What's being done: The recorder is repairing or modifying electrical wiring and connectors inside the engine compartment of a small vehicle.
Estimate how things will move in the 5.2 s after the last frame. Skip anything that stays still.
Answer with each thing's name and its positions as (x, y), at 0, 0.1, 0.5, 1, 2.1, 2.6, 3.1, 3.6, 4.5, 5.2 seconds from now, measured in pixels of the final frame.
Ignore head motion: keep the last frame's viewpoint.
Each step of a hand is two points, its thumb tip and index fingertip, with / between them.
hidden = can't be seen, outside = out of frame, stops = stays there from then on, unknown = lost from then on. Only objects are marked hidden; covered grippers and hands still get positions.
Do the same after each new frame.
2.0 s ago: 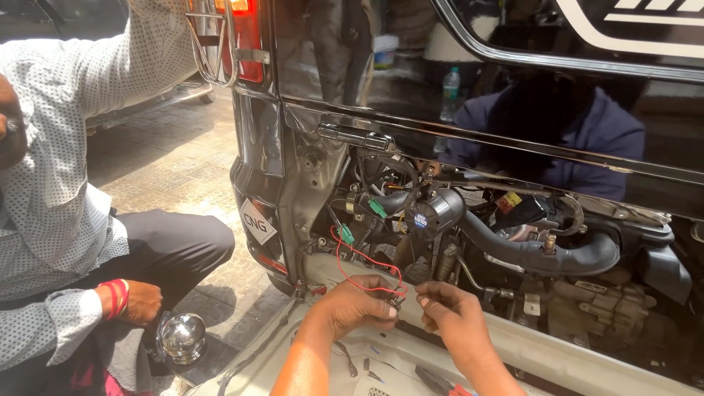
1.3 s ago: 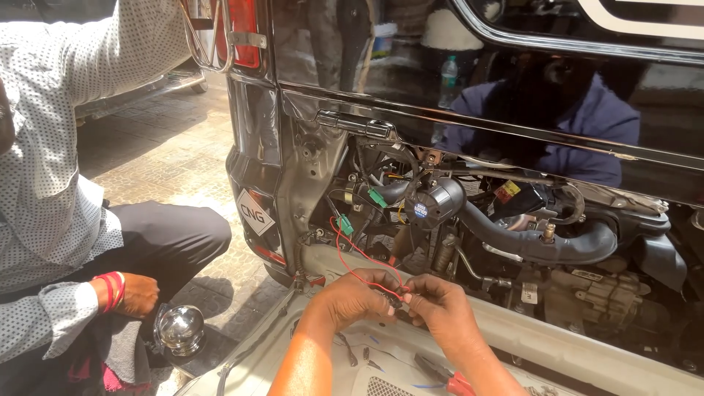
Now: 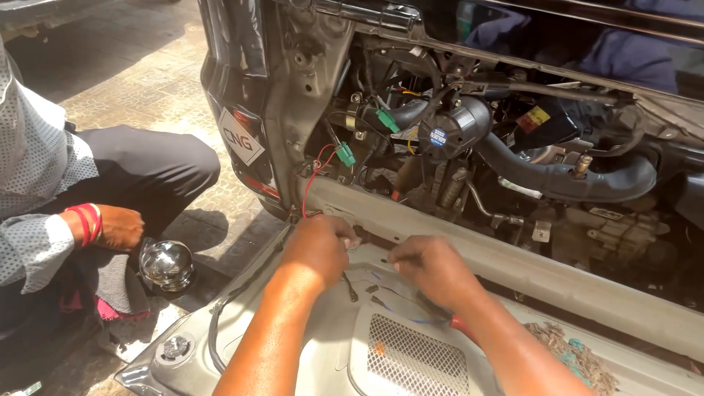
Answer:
red-handled pliers: (458, 323) (458, 323) (458, 323) (458, 323) (458, 323) (458, 323) (458, 323) (469, 288) (400, 255) (413, 269)
thin red wires: (309, 187) (308, 188) (318, 186) (321, 183) (324, 187) (331, 191) (324, 186) (323, 183) (320, 186) (316, 184)
small black terminal sleeve: (376, 300) (377, 295) (380, 273) (385, 243) (380, 242) (380, 252) hidden hidden hidden hidden
left hand: (348, 245)/(353, 240) (344, 244)/(347, 238) (350, 246)/(353, 243) (360, 249)/(367, 246) (360, 244)/(369, 239) (374, 254)/(372, 255) (359, 241)/(361, 242) (362, 234)/(362, 237) (364, 235)/(362, 235) (356, 230)/(355, 231)
right hand: (398, 263)/(394, 254) (386, 282)/(378, 273) (386, 279)/(384, 269) (392, 245)/(388, 241) (397, 245)/(389, 240) (387, 250)/(384, 251) (406, 281)/(404, 272) (490, 321)/(482, 308) (401, 297)/(397, 277) (424, 273)/(412, 285)

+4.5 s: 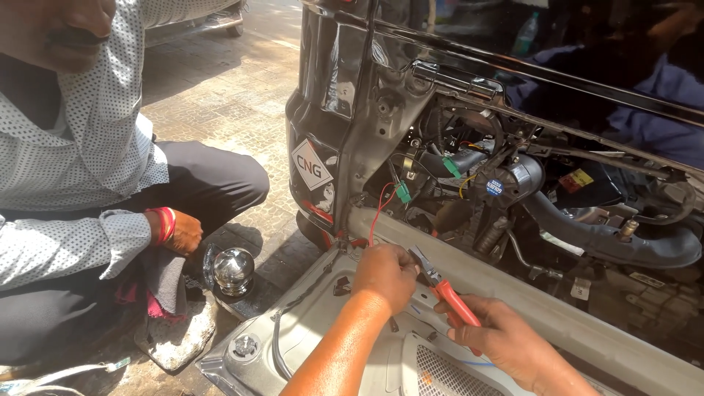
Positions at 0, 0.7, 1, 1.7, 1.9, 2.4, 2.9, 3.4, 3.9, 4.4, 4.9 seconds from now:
red-handled pliers: (445, 291) (461, 307) (467, 308) (466, 291) (457, 294) (454, 292) (449, 293) (453, 289) (458, 293) (477, 291) (486, 342)
left hand: (415, 268)/(412, 267) (406, 262)/(404, 263) (403, 264)/(403, 261) (390, 243)/(390, 244) (399, 245)/(397, 247) (413, 251)/(411, 252) (412, 250)/(411, 253) (427, 261)/(424, 263) (448, 286)/(416, 282) (416, 252)/(400, 255) (408, 248)/(405, 248)
right hand: (449, 333)/(441, 313) (476, 312)/(457, 323) (491, 316)/(463, 329) (483, 323)/(469, 306) (462, 345)/(459, 334) (460, 342)/(436, 303) (453, 347)/(436, 314) (449, 334)/(442, 313) (463, 341)/(453, 325) (482, 327)/(481, 312) (506, 380)/(494, 351)

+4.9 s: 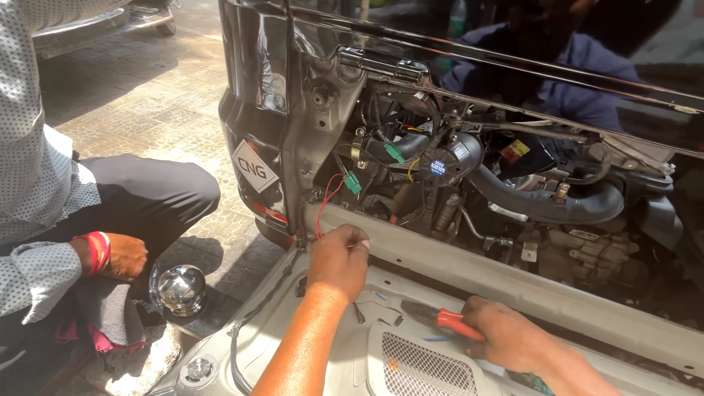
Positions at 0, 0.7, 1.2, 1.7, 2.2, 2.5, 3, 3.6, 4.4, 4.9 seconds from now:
red-handled pliers: (449, 320) (439, 331) stops
thin red wires: (323, 205) (342, 213) (335, 211) (336, 211) (337, 211) stops
left hand: (363, 242)/(361, 242) (392, 262)/(392, 269) (390, 266)/(389, 266) (392, 267)/(391, 267) (391, 264)/(394, 264) (391, 264)/(394, 266) (395, 270)/(398, 266) (396, 269)/(395, 270) stops
right hand: (471, 353)/(459, 327) (405, 268)/(401, 254) (404, 277)/(406, 254) (403, 275)/(406, 258) (412, 272)/(409, 263) (410, 272)/(409, 257) (410, 267)/(415, 264) (408, 275)/(402, 272) (406, 268)/(400, 272) (402, 275)/(399, 266)

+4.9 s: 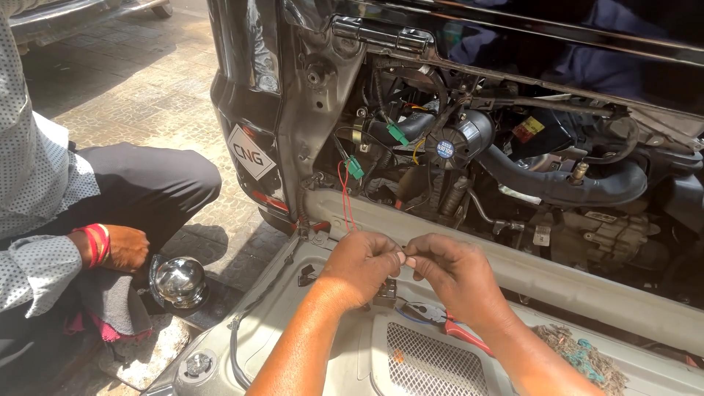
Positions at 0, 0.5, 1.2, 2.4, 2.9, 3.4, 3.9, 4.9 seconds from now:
thin red wires: (345, 198) (332, 199) (327, 197) (341, 199) stops
left hand: (400, 257)/(401, 261) (375, 252)/(376, 256) (369, 249)/(372, 248) (389, 257)/(391, 260) (389, 257)/(391, 260) (390, 257)/(389, 256) (390, 258)/(390, 257) (392, 264)/(393, 260)
right hand: (409, 264)/(405, 254) (406, 300)/(404, 297) (413, 312)/(403, 307) (415, 254)/(410, 246) (414, 256)/(407, 249) (412, 258)/(406, 249) (408, 259)/(403, 254) (408, 261)/(402, 258)

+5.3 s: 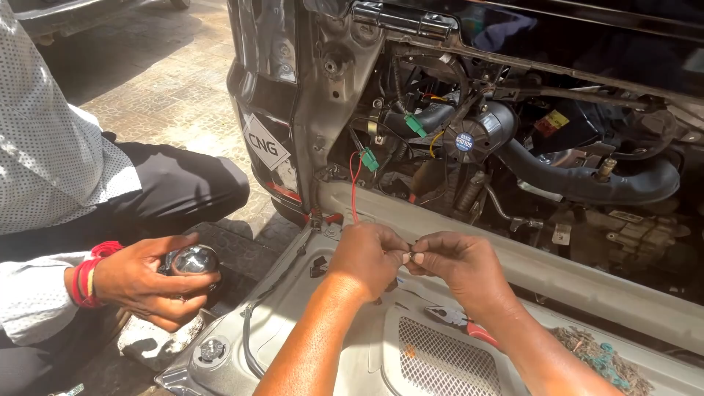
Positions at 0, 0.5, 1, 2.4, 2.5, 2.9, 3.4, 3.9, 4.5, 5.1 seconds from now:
thin red wires: (353, 190) (353, 190) (353, 192) (375, 206) (373, 204) (379, 206) (385, 199) stops
small black relay block: hidden hidden (394, 281) (397, 254) (394, 251) (398, 253) (411, 253) (417, 247) (411, 251) (412, 254)
small metal wire terminal: (410, 254) (407, 259) (403, 271) (419, 253) (419, 252) (425, 253) (434, 248) (439, 242) (434, 240) (434, 239)
left hand: (405, 256)/(406, 255) (395, 259)/(402, 249) (394, 259)/(402, 237) (404, 275)/(400, 246) (400, 271)/(400, 241) (407, 272)/(404, 243) (414, 277)/(413, 243) (412, 258)/(416, 229) (412, 271)/(417, 242) (409, 267)/(416, 236)
right hand: (416, 256)/(413, 253) (416, 266)/(411, 259) (413, 273)/(404, 264) (425, 252)/(419, 248) (427, 254)/(419, 250) (437, 255)/(428, 244) (445, 252)/(436, 244) (449, 246)/(441, 241) (444, 243)/(440, 233) (446, 236)/(440, 221)

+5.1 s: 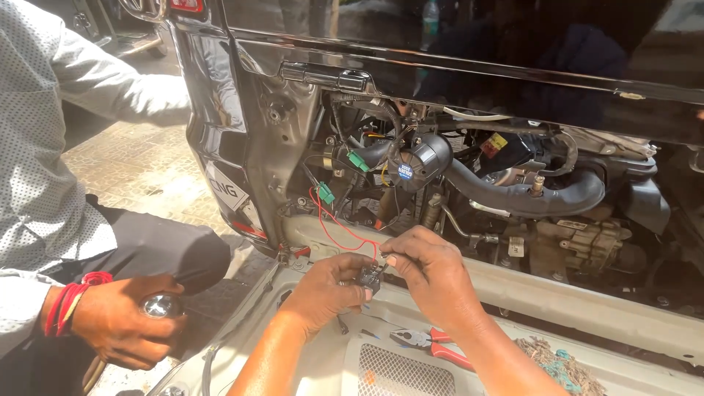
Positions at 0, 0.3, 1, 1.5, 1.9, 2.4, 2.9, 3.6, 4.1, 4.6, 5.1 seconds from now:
right hand: (394, 261)/(387, 248) (391, 260)/(386, 251) (391, 263)/(390, 255) (396, 256)/(389, 256) (399, 253)/(392, 254) (396, 257)/(390, 257) (393, 266)/(387, 265) (387, 271)/(392, 249) (389, 267)/(391, 248) (390, 269)/(393, 253) (386, 277)/(387, 250)

